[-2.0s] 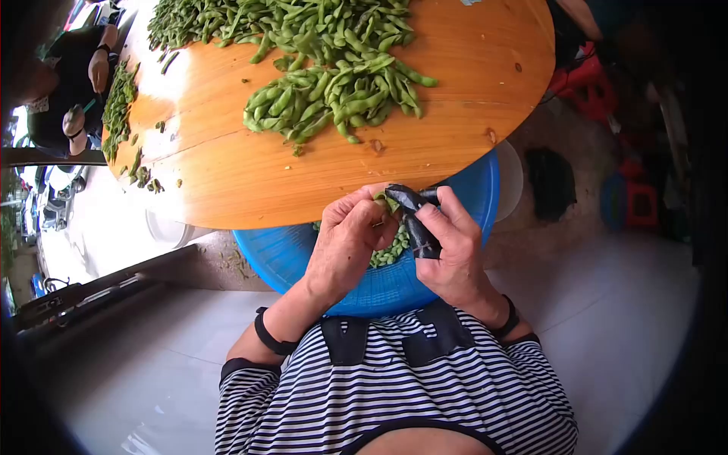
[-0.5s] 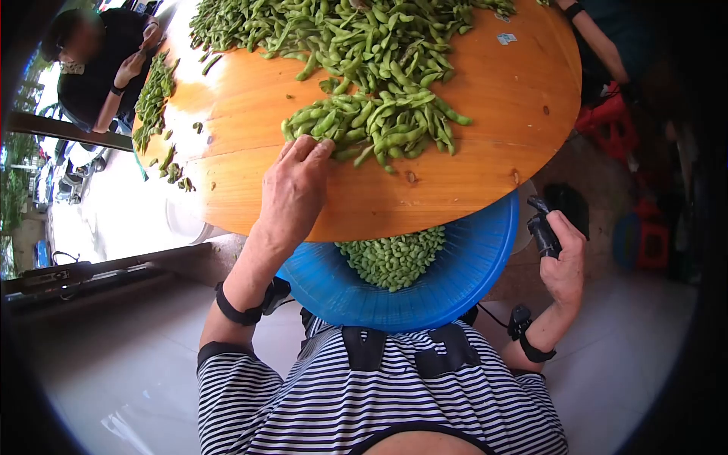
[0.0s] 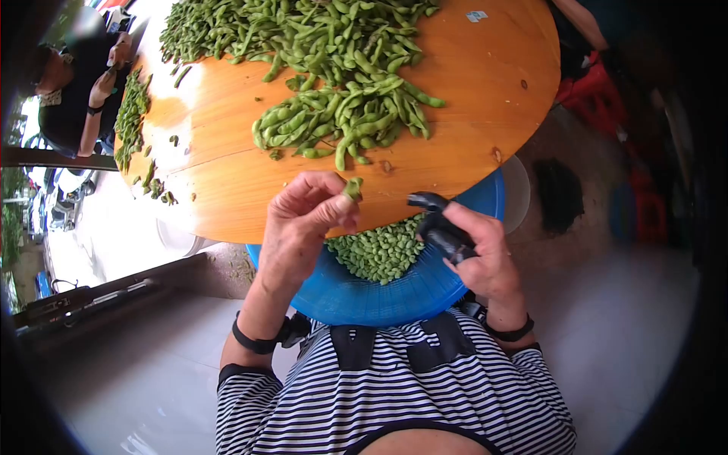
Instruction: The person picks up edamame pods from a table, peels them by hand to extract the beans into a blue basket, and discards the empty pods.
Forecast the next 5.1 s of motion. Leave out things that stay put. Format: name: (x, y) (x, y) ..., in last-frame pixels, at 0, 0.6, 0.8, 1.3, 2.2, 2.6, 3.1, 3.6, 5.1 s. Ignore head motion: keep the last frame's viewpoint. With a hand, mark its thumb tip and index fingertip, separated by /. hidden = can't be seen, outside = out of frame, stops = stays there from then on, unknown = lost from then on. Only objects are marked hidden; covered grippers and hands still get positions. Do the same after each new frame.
green edamame pod: (353, 190) (396, 211) (400, 216) (403, 223) (393, 241) (397, 229) (396, 227) (398, 226) hidden
green edamame pod: (341, 154) (341, 154) (341, 154) (341, 154) (341, 154) (341, 154) (341, 154) (341, 154) (398, 203)
left hand: (345, 198)/(346, 190) (396, 228)/(387, 220) (399, 233)/(390, 226) (406, 236)/(396, 206) (392, 245)/(403, 226) (387, 242)/(413, 211) (390, 239)/(415, 214) (394, 239)/(420, 215) (388, 211)/(394, 214)
right hand: (455, 251)/(431, 221) (439, 247)/(406, 236) (439, 250)/(408, 241) (439, 259)/(409, 245) (431, 271)/(406, 253) (436, 259)/(418, 233) (433, 263)/(419, 234) (435, 264)/(422, 233) (436, 245)/(408, 208)

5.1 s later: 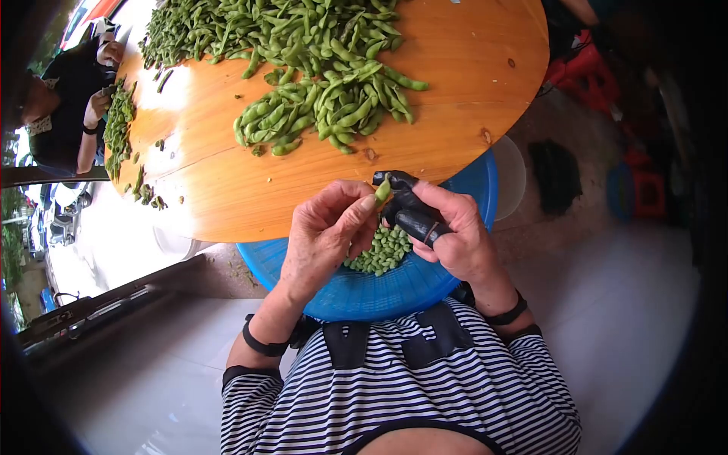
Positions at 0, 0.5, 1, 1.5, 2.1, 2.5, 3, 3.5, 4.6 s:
green edamame pod: (383, 191) (394, 195) (395, 208) (388, 217) (381, 214) (485, 188) hidden hidden hidden
green edamame pod: (286, 148) (286, 148) (286, 148) (286, 148) (286, 148) (286, 148) (289, 161) (380, 200) (377, 210)
left hand: (371, 199)/(378, 203) (381, 208)/(379, 197) (384, 220)/(389, 217) (380, 211)/(386, 212) (380, 215)/(390, 206) (374, 264)/(391, 257) (294, 171)/(291, 160) (378, 218)/(370, 209) (369, 226)/(385, 189)
right hand: (425, 232)/(393, 196) (436, 226)/(401, 204) (438, 232)/(405, 216) (432, 241)/(411, 221) (423, 248)/(399, 211) (512, 227)/(498, 183) (491, 221)/(472, 194) (428, 244)/(398, 230) (419, 248)/(399, 218)

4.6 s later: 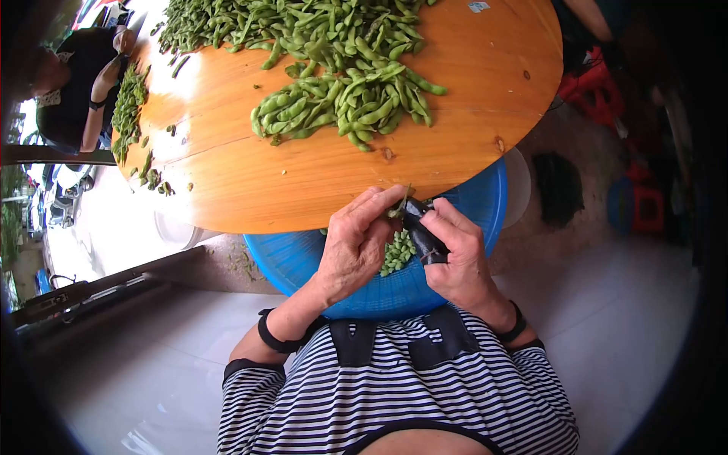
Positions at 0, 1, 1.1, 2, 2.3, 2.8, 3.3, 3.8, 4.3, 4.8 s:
green edamame pod: (358, 141) (371, 183) (387, 193) (409, 211) (406, 204) (410, 217) (404, 215) (398, 213) (535, 183) hidden
left hand: (383, 225)/(403, 188) (373, 189)/(368, 185) (388, 202)/(381, 200) (404, 216)/(411, 209) (400, 210)/(400, 208) (400, 218)/(391, 204) (392, 215)/(400, 198) (392, 209)/(410, 195) (403, 232)/(416, 212) (375, 128)/(372, 118)
right hand: (432, 249)/(415, 218) (459, 228)/(439, 205) (444, 242)/(418, 208) (441, 244)/(419, 209) (446, 243)/(418, 227) (446, 241)/(419, 220) (443, 248)/(414, 229) (433, 242)/(419, 217) (549, 219)/(546, 187) (514, 209)/(505, 185)

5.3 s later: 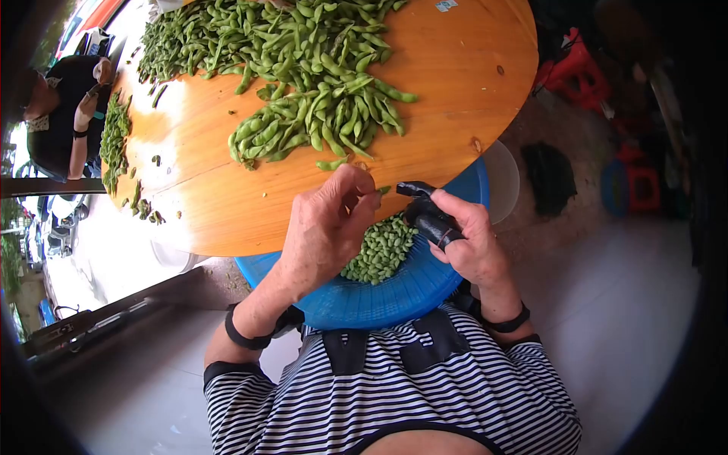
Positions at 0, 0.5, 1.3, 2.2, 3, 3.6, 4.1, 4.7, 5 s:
green edamame pod: (381, 191) (389, 219) (401, 240) (490, 187) hidden hidden hidden hidden hidden
green edamame pod: (331, 165) (331, 165) (331, 165) (331, 165) (395, 211) (403, 225) (397, 223) (390, 220) (391, 225)
left hand: (370, 201)/(367, 197) (386, 233)/(377, 231) (395, 246)/(379, 233) (377, 248)/(383, 237) (387, 222)/(385, 218) (395, 238)/(391, 237) (401, 237)/(390, 227) (387, 220)/(398, 234) (381, 231)/(397, 223)
right hand: (439, 239)/(413, 203) (434, 254)/(404, 229) (439, 250)/(408, 236) (513, 224)/(505, 196) (432, 249)/(401, 218) (441, 249)/(408, 225) (428, 254)/(409, 230) (423, 258)/(409, 221) (428, 253)/(412, 221)

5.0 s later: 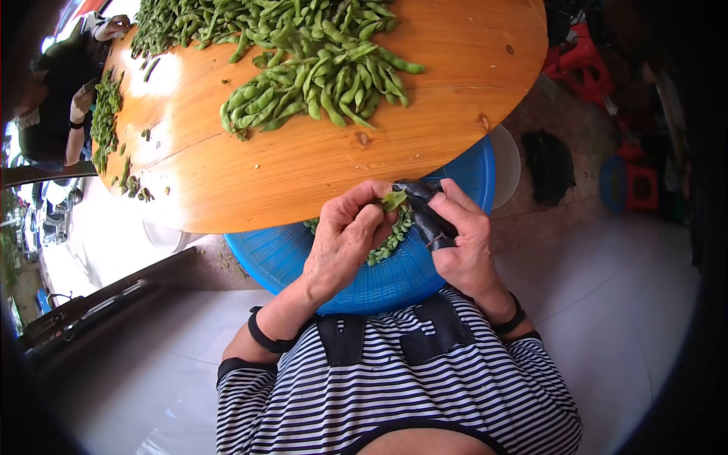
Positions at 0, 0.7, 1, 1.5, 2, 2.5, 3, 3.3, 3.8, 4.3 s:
green edamame pod: (357, 118) (357, 103) (407, 167) (410, 180) (410, 189) (402, 186) (399, 200) (396, 206) (393, 209) (429, 201)
left hand: (382, 206)/(399, 199) (345, 124)/(365, 118) (393, 175)/(395, 174) (393, 191)/(391, 192) (414, 213)/(400, 192) (392, 194)/(394, 177) (394, 195)/(399, 219) (394, 205)/(396, 227) (389, 210)/(400, 219) (404, 247)/(419, 237)
right hand: (432, 233)/(417, 197) (532, 195)/(527, 166) (451, 211)/(421, 177) (448, 213)/(418, 191) (447, 218)/(423, 198) (435, 227)/(414, 198) (441, 230)/(414, 206) (438, 225)/(416, 201) (440, 234)/(413, 204) (478, 228)/(448, 201)

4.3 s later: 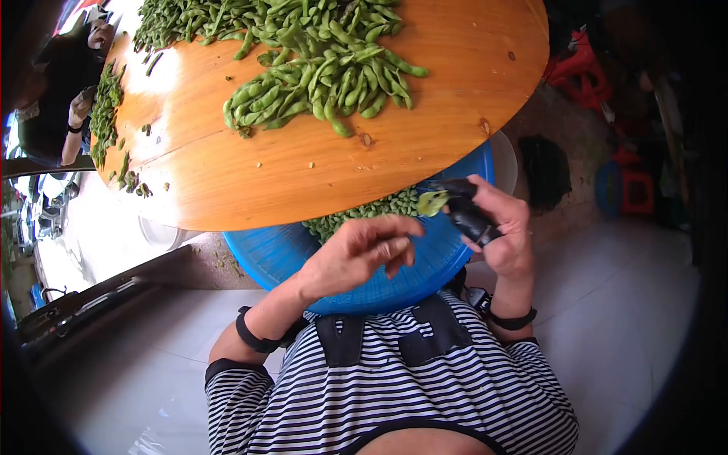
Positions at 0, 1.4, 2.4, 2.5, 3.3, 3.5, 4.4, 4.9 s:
green edamame pod: (338, 124) (402, 191) (406, 204) (414, 201) (414, 194) (417, 195) (408, 192) (418, 208)
left hand: (406, 248)/(421, 239) (392, 196)/(393, 195) (398, 217)/(404, 201) (401, 218)/(409, 206) (401, 209)/(398, 217) (404, 213)/(400, 222) (400, 199)/(424, 185) (402, 213)/(424, 189)
right hand: (479, 231)/(450, 204) (440, 228)/(410, 195) (445, 233)/(427, 200) (452, 229)/(431, 188) (450, 231)/(414, 202) (450, 238)/(419, 224) (443, 237)/(432, 209) (439, 223)/(440, 192)

